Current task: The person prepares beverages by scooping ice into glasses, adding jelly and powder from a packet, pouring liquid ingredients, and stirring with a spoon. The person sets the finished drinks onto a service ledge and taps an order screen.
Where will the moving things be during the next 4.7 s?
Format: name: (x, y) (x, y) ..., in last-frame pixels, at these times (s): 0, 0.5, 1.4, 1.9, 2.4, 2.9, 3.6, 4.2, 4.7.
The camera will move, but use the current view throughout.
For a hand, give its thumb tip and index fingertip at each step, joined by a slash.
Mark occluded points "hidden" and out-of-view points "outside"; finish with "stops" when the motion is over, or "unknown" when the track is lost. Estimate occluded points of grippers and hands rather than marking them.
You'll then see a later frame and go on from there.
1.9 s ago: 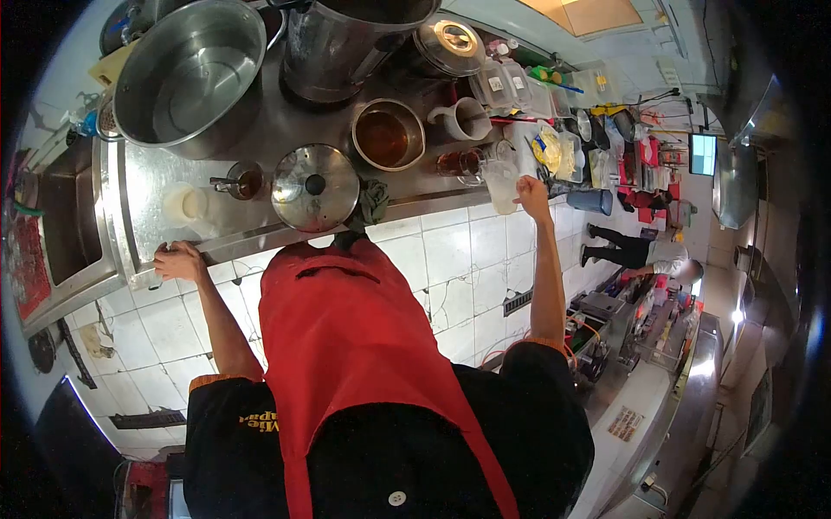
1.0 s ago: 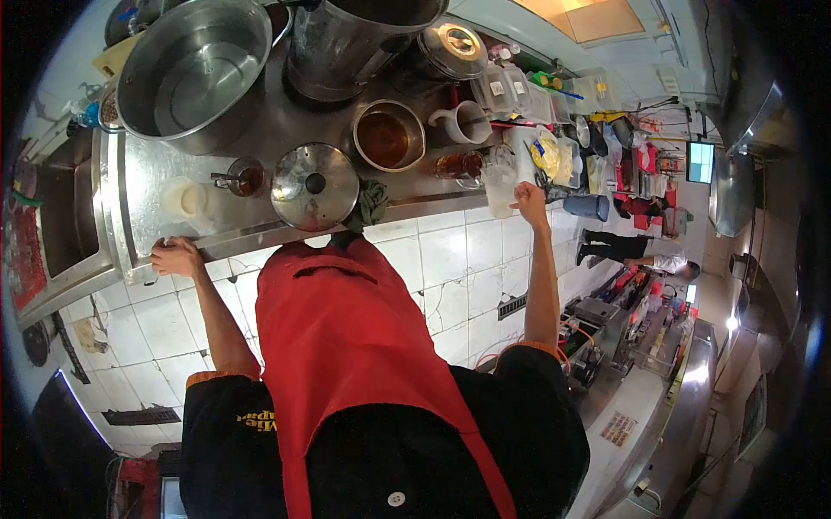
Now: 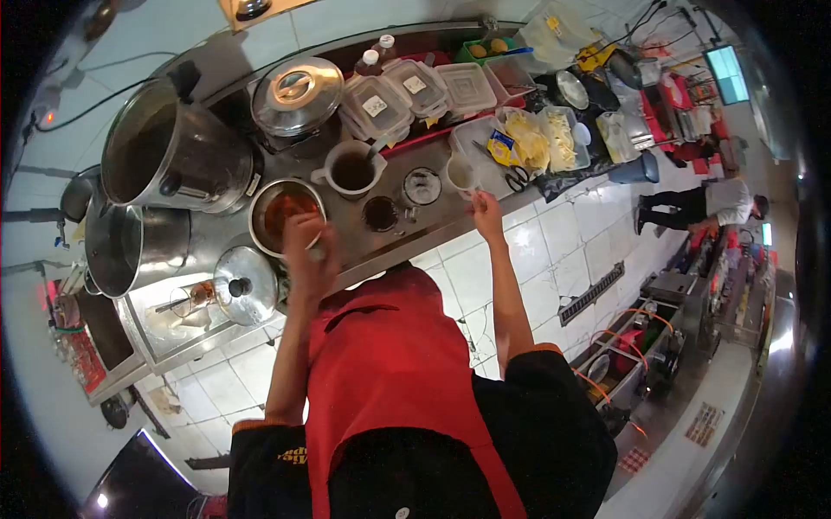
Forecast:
long metal spoon: hidden hidden hidden hidden (555, 138) (485, 166) (381, 214) (386, 194) (403, 211)
left hand: (323, 231)/(322, 225) (399, 192)/(404, 182) (376, 249)/(374, 247) (376, 253)/(373, 252) (382, 248)/(372, 235) (378, 241)/(367, 232) (398, 248)/(391, 238) (404, 244)/(396, 230) (404, 243)/(398, 231)
right hand: (476, 190)/(473, 188) (441, 181)/(439, 170) (534, 77)/(535, 74) (544, 96)/(542, 92) (556, 131)/(558, 129) (423, 204)/(419, 198) (377, 195)/(374, 198) (401, 170)/(397, 175) (433, 181)/(427, 188)

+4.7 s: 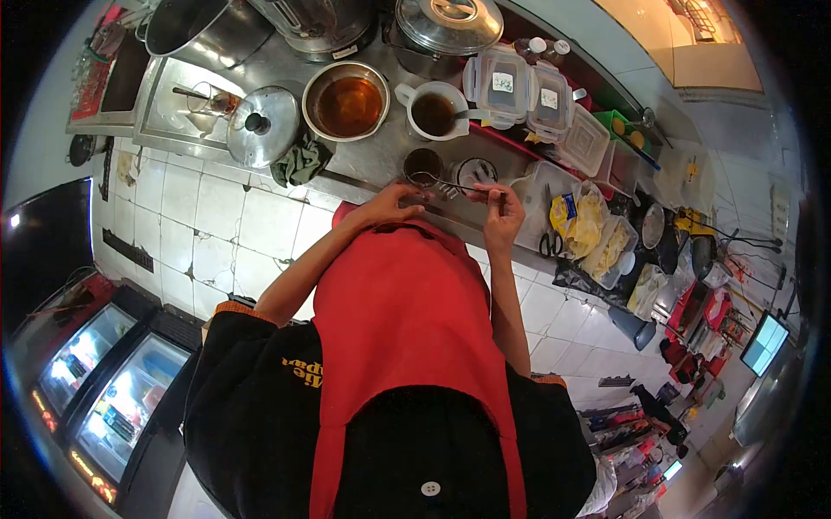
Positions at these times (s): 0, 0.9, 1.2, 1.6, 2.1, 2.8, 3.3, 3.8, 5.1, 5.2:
glass mug of amber tea: (423, 169) (425, 167) (425, 171) (434, 177) (432, 175) (486, 68) outside outside outside outside
glass mug of iced jelly drink: (475, 176) (475, 176) (475, 176) (476, 184) (477, 181) (558, 97) outside outside outside outside
long metal spoon: (448, 183) (455, 190) (510, 183) (632, 200) hidden hidden hidden hidden hidden hidden
left hand: (423, 208)/(427, 194) (449, 213)/(452, 195) (454, 212)/(453, 199) (452, 211)/(463, 211) (440, 211)/(460, 203) (516, 147)/(530, 150) (600, 1)/(599, 2) outside outside outside
right hand: (495, 185)/(485, 184) (511, 195)/(498, 191) (567, 207)/(556, 199) (652, 234)/(648, 228) (617, 223)/(618, 219) (561, 226)/(557, 217) (539, 208)/(534, 201) (531, 188)/(527, 179) (517, 225)/(514, 212) (523, 239)/(521, 227)

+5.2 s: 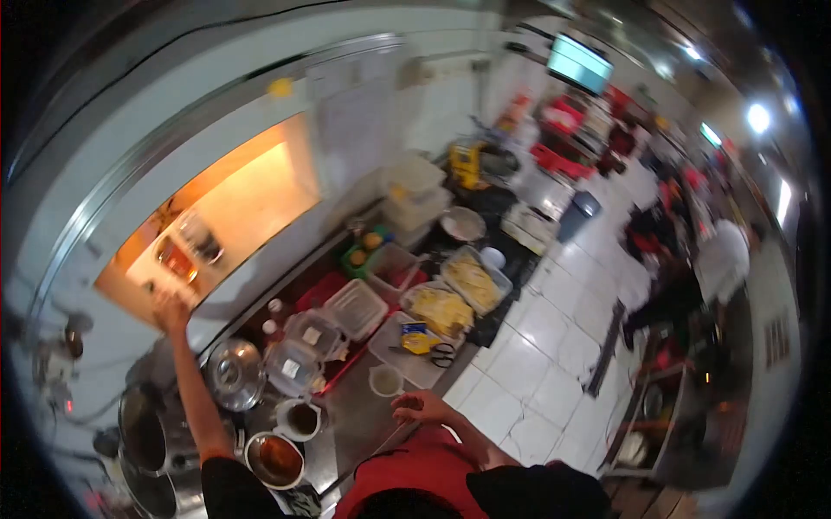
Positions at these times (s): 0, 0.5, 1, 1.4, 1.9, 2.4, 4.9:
left hand: (175, 293)/(167, 288) (173, 249)/(166, 234) (552, 211)/(557, 204) (613, 185)/(615, 176) (594, 104)/(594, 91) (579, 65)/(579, 55) (206, 272)/(176, 265)
right hand: (401, 408)/(395, 402) (488, 434)/(490, 429) (523, 484)/(518, 481) (545, 443)/(540, 445) (572, 376)/(568, 380) (566, 351)/(561, 355) (528, 385)/(528, 388)

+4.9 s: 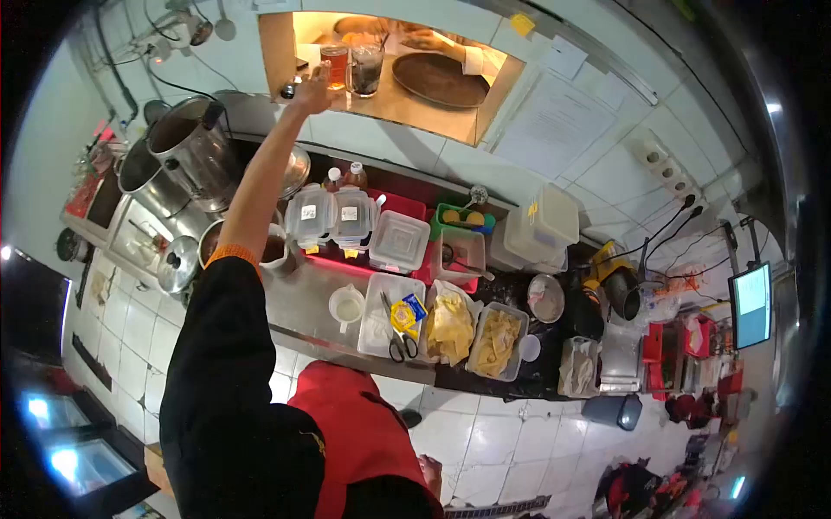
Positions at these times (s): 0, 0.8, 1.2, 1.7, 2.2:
glass mug of amber tea: (335, 67) (323, 56) (328, 60) (342, 67) (367, 70)
left hand: (341, 90)/(328, 63) (344, 80)/(344, 59) (343, 94)/(338, 79) (331, 87)/(330, 74) (344, 164)/(344, 155)
right hand: (420, 452)/(417, 454) (403, 426)/(401, 426) (386, 439)/(386, 430) (383, 445)/(384, 443) (416, 461)/(411, 460)

